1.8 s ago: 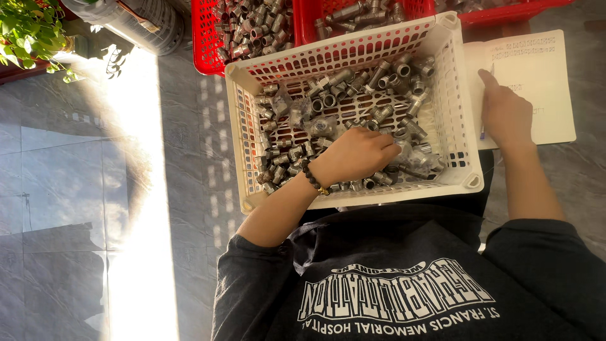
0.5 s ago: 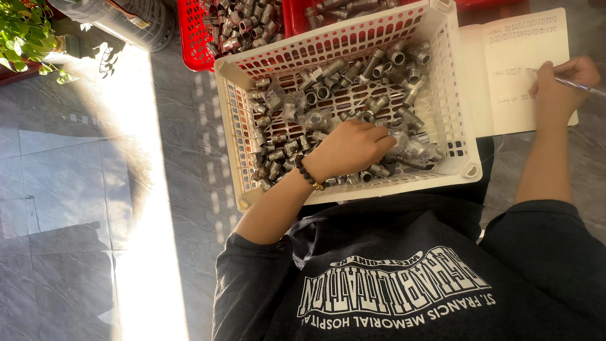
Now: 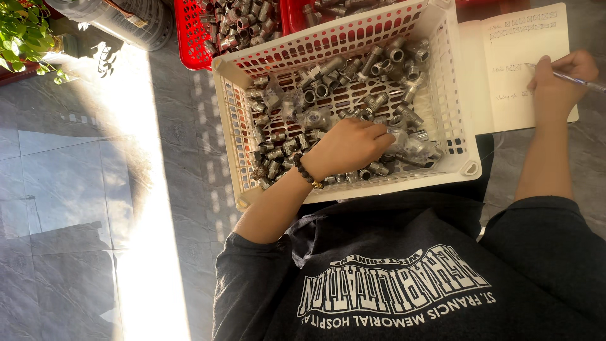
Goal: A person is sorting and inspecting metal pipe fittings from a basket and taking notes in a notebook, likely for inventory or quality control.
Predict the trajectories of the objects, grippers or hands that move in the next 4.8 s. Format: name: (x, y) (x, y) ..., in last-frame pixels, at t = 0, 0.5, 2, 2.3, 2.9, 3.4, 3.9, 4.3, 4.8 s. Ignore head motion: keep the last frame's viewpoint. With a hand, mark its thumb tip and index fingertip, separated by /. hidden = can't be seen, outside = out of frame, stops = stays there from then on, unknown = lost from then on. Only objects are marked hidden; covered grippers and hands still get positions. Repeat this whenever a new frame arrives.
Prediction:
blue and clear ballpoint pen: (571, 79) (571, 80) (495, 70) stops
metal tee fitting in clear wrap: hidden hidden hidden (367, 117) (377, 90) (362, 82) (369, 102) (372, 90) (372, 98)
left hand: (381, 136)/(377, 146) (382, 136)/(375, 146) (337, 127)/(339, 130) (342, 131)/(331, 133) (349, 106)/(345, 96) (364, 94)/(357, 64) (376, 105)/(369, 83) (369, 109)/(359, 78) (363, 106)/(364, 80)
right hand: (542, 58)/(555, 74) (549, 67)/(556, 75) (392, 94)/(378, 80) (382, 119)/(368, 115) (374, 107)/(368, 97) (371, 85)/(368, 64) (363, 113)/(363, 87) (372, 106)/(375, 77) (368, 114)/(368, 89)

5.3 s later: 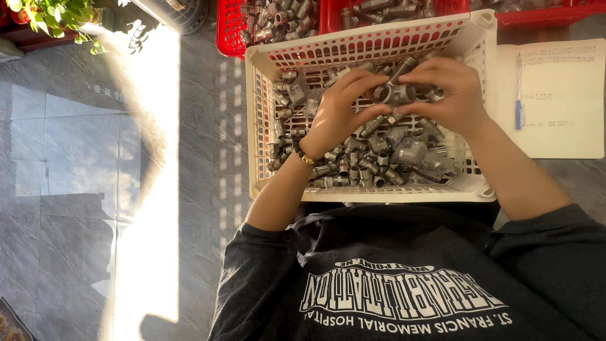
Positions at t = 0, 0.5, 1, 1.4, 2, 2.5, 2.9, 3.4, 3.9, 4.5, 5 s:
blue and clear ballpoint pen: (519, 92) (519, 92) (519, 92) (519, 92) (519, 92) (514, 76) (554, 82) outside outside outside outside
metal tee fitting in clear wrap: (394, 94) (395, 92) (397, 90) (480, 16) hidden hidden hidden hidden hidden hidden hidden
left hand: (389, 110)/(386, 77) (387, 106)/(384, 84) (390, 105)/(391, 81) (390, 102)/(394, 87) (398, 118)/(401, 111) (403, 127)/(402, 129) (404, 129)/(404, 131) (405, 133)/(404, 135) (406, 130)/(402, 136) stops
right hand: (395, 113)/(401, 79) (396, 110)/(400, 81) (397, 104)/(402, 83) (470, 17)/(488, 15) outside (513, 86)/(522, 92) (558, 97)/(537, 79) outside (584, 101)/(601, 110) (600, 107)/outside (586, 112)/(593, 132)

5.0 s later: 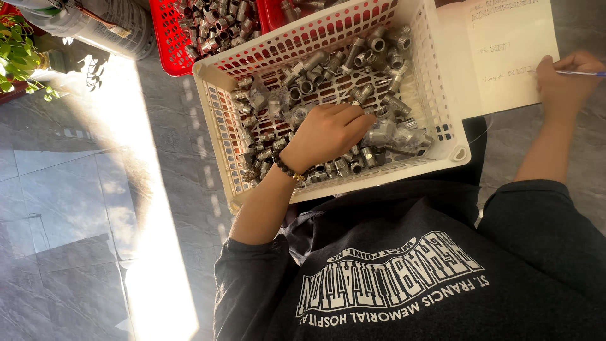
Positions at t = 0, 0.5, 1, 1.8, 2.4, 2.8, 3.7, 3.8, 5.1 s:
blue and clear ballpoint pen: (578, 73) (579, 74) (505, 79) (452, 105) stops
threaded steel tee fitting: hidden hidden hidden hidden hidden (337, 98) (338, 81) (340, 86) (341, 86)
left hand: (368, 120)/(362, 125) (367, 118)/(363, 124) (337, 96)/(338, 97) (321, 118)/(328, 116) (331, 123)/(335, 111) (321, 114)/(333, 97) (326, 89)/(320, 71) (327, 92)/(322, 77) (331, 101)/(323, 78)
right hand: (546, 56)/(556, 75) (553, 61)/(558, 75) (501, 49)/(499, 36) (474, 58)/(485, 28) (471, 14)/(489, 12) (366, 63)/(364, 49) (349, 86)/(349, 61) (351, 88)/(351, 67) (356, 99)/(358, 65)

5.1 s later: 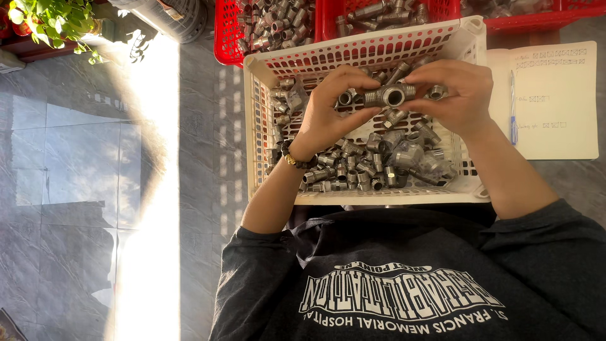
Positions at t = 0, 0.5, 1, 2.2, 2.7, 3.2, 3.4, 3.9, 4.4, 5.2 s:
blue and clear ballpoint pen: (512, 107) (512, 107) (512, 107) (512, 107) (512, 107) (512, 107) (512, 107) (528, 72) (557, 65) outside
threaded steel tee fitting: (390, 96) (391, 113) (392, 86) (435, 25) outside hidden hidden hidden hidden hidden
left hand: (379, 107)/(378, 84) (390, 126)/(391, 102) (377, 101)/(374, 77) (389, 107)/(392, 92) (419, 152)/(424, 146) (411, 161)/(412, 157) (413, 166)/(413, 160) (412, 170)/(411, 164) stops
right hand: (400, 111)/(409, 80) (392, 108)/(383, 92) (404, 102)/(409, 74) (442, 30)/(445, 27) outside unknown

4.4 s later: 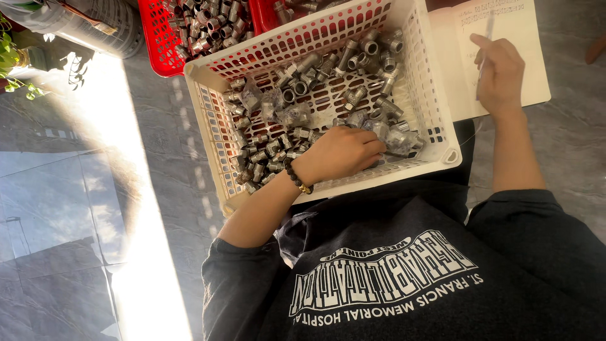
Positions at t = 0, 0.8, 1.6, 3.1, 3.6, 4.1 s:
blue and clear ballpoint pen: (486, 52) (561, 69) (561, 60) (552, 63) stops
right hand: (492, 55)/(473, 35) (577, 43)/(561, 33) (523, 38)/(535, 51) (510, 48)/(522, 61) (508, 47)/(519, 62) (514, 46)/(525, 59)

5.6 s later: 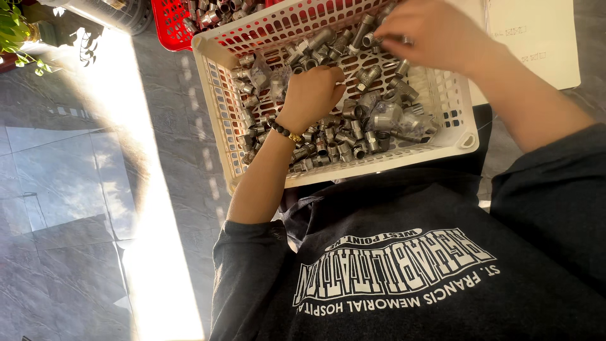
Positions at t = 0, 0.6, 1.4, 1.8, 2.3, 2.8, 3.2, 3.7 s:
steel tee fitting with hex nut: (368, 78) (366, 77) (355, 43) (353, 44) (357, 51) (355, 51) (349, 67) (351, 52)
left hand: (338, 84)/(337, 88) (338, 81)/(337, 81) (342, 62)/(337, 36) (343, 67)/(337, 38) (343, 66)/(340, 45) (345, 68)/(341, 39) (340, 78)/(354, 48) (342, 67)/(329, 34)
right hand: (377, 45)/(367, 35) (384, 68)/(384, 73) (367, 58)/(369, 33) (365, 58)/(368, 22) (368, 59)/(373, 35) (363, 65)/(369, 34) (346, 88)/(353, 61) (365, 67)/(368, 34)

